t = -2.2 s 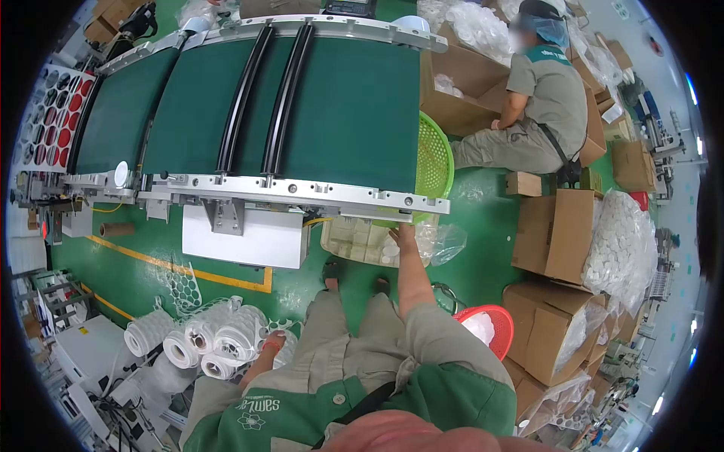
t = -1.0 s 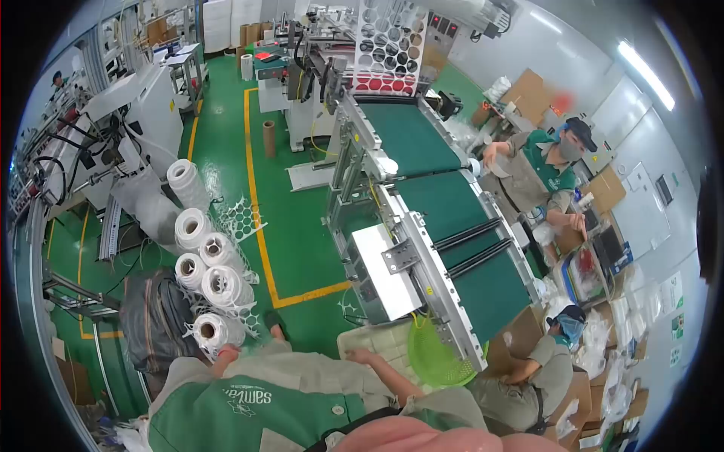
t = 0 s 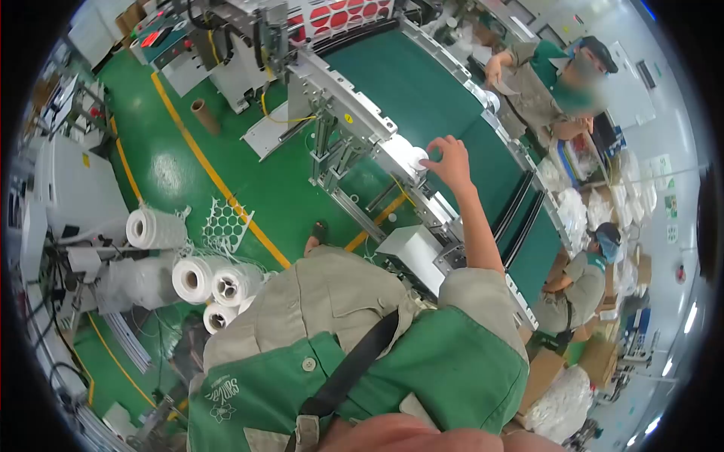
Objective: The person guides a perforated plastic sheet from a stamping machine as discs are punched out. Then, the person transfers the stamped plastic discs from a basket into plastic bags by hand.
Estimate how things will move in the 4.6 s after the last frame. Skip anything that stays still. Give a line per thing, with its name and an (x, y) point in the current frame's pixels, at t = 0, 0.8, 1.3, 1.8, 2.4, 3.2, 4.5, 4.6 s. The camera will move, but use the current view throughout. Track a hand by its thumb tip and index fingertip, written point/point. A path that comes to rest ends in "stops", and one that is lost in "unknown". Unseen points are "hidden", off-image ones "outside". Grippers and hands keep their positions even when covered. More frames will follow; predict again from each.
white plastic disc: (416, 158) (429, 157) (437, 34) (420, 45) (420, 45) hidden hidden hidden
left hand: (253, 311)/(254, 306) (245, 190)/(248, 189) (232, 161)/(237, 162) (233, 158)/(237, 159) (240, 166)/(241, 165) (301, 2)/outside outside outside
right hand: (426, 162)/(433, 151) (429, 158)/(434, 145) (432, 42)/(432, 23) (359, 75)/(362, 69) (287, 105)/(287, 101) (262, 94)/(261, 87) (251, 99)/(257, 96) (251, 98)/(258, 95)

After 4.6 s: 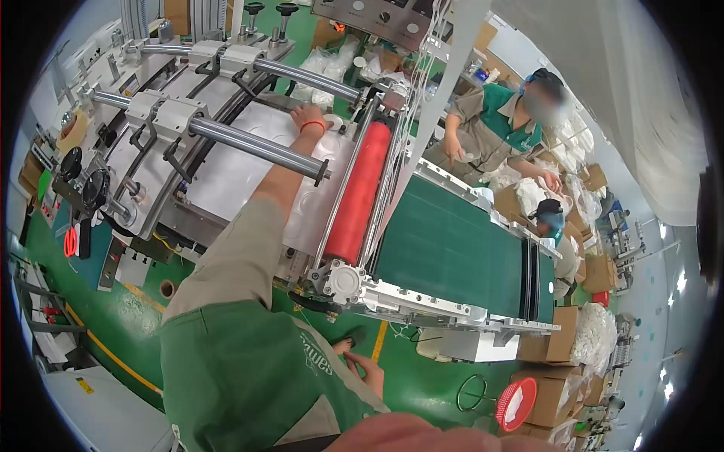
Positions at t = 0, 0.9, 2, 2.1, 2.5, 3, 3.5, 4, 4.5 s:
white plastic disc: (334, 123) (330, 132) (495, 325) (510, 334) (510, 334) hidden hidden hidden hidden
left hand: (329, 123)/(314, 111) (324, 133)/(320, 138) (392, 366)/(397, 353) (388, 365)/(393, 354) (347, 362)/(355, 358) (128, 278)/(125, 274) (94, 242)/(81, 233) (90, 248)/(84, 242) (92, 251)/(78, 246)
right hand: (349, 362)/(350, 354) (356, 355)/(354, 347) (456, 313)/(437, 305) (453, 307)/(435, 295) outside/(499, 442) (169, 447)/outside unknown

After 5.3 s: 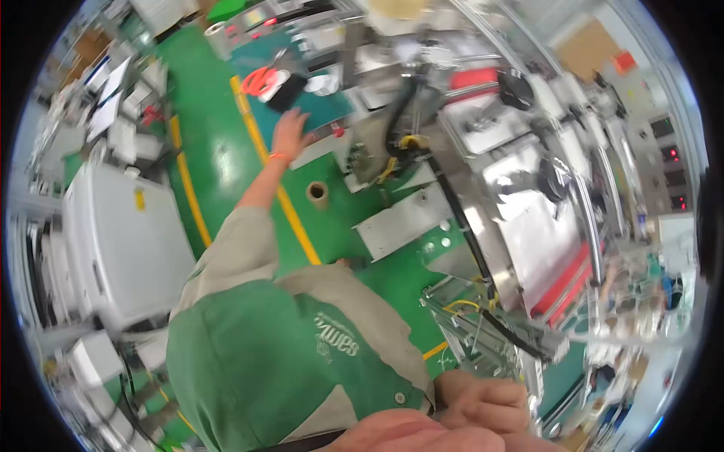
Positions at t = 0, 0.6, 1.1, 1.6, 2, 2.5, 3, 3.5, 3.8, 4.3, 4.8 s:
perforated plastic sheet: (622, 299) (622, 299) (622, 299) (622, 299) (622, 299) (622, 299) (622, 299) (622, 299) (622, 299) (622, 299) (637, 312)
left hand: (309, 136)/(304, 112) (309, 93)/(306, 78) (321, 95)/(311, 86) (296, 149)/(313, 119) (290, 146)/(313, 116) (300, 146)/(319, 120) (307, 146)/(319, 115) (314, 131)/(327, 104) (309, 128)/(319, 103) (306, 131)/(311, 105) (309, 138)/(307, 112)
right hand: (439, 421)/(457, 415) (468, 348)/(491, 336) (459, 337)/(473, 323) (429, 299)/(426, 290) (488, 323)/(491, 316) (502, 326)/(506, 319) (506, 394)/(512, 380) (556, 414)/(561, 401) (597, 364)/(604, 358) (599, 356)/(604, 351) (588, 335)/(598, 331)

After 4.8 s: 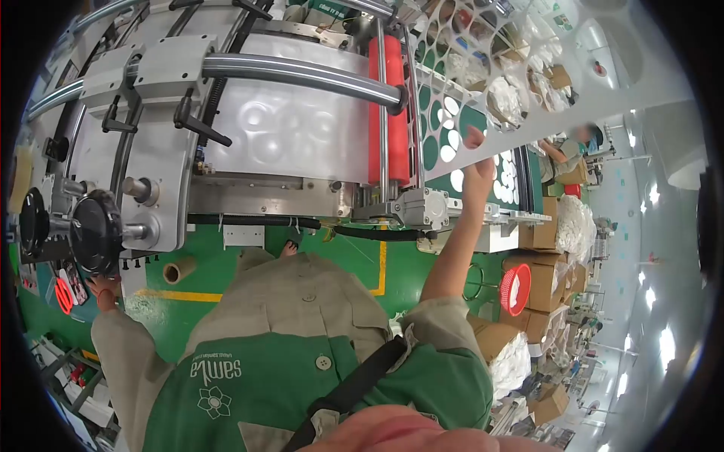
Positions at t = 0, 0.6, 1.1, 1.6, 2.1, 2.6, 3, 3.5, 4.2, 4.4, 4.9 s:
perforated plastic sheet: (503, 79) (518, 70) (512, 68) (507, 72) (514, 66) (511, 63) (511, 49) (519, 61) (518, 57) (518, 54) (537, 41)
right hand: (464, 148)/(472, 131) (510, 124)/(513, 116) (466, 153)/(468, 144) (490, 149)/(492, 141) (441, 128)/(439, 105) (505, 78)/(506, 68) (465, 138)/(468, 117) (527, 97)/(528, 88) (498, 79)/(510, 59) (486, 67)/(513, 35) (497, 38)/(497, 7)

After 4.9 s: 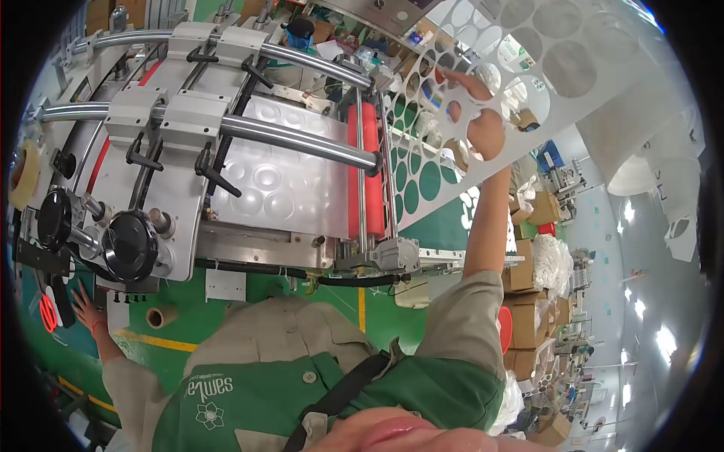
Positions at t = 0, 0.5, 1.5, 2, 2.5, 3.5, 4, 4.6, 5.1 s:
perforated plastic sheet: (486, 102) (483, 115) (467, 122) (465, 124) (465, 130) (463, 122) (458, 121) (459, 125) (485, 103)
white plastic ring: hidden (470, 124) (427, 163) (397, 187) (464, 200) (464, 200) hidden hidden hidden
left hand: (96, 307)/(78, 282) (96, 300)/(78, 281) (100, 307)/(77, 287) (100, 303)/(76, 287) (98, 325)/(86, 300) (105, 312)/(76, 288) (104, 316)/(82, 289) (99, 309)/(81, 286) (96, 312)/(80, 286)
right hand: (454, 104)/(454, 78) (455, 103)/(464, 88) (434, 179)/(434, 172) (397, 211)/(392, 204) (429, 193)/(431, 184) (406, 190)/(402, 180) (436, 185)/(435, 182) (453, 134)/(481, 108) (519, 86)/(555, 103)

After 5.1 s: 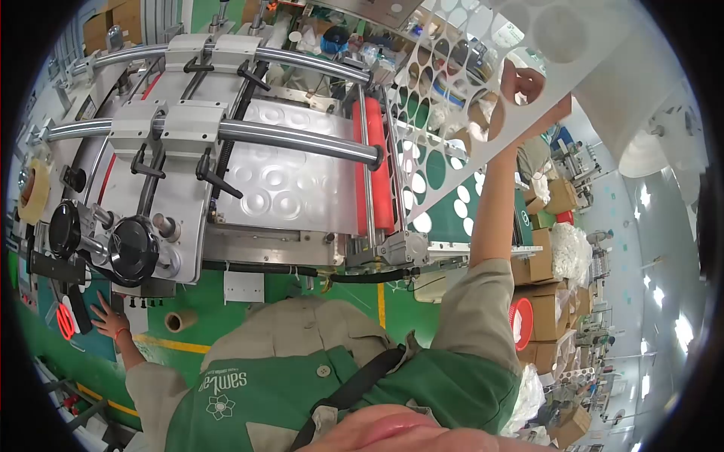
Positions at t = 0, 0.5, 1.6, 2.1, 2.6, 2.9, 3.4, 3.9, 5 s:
perforated plastic sheet: (481, 85) (473, 84) (464, 108) (453, 119) (458, 138) (453, 128) (466, 114) (472, 101) (466, 110)
bunch of white plastic rings: hidden hidden (434, 177) (422, 183) (491, 203) (491, 203) (491, 203) hidden hidden
right hand: (514, 64)/(555, 80) (483, 90)/(475, 88) (423, 163)/(426, 153) (431, 203)/(428, 182) (447, 203)/(445, 189) (446, 190)/(445, 180) (411, 187)/(408, 178) (458, 176)/(461, 168) (440, 183)/(440, 168)

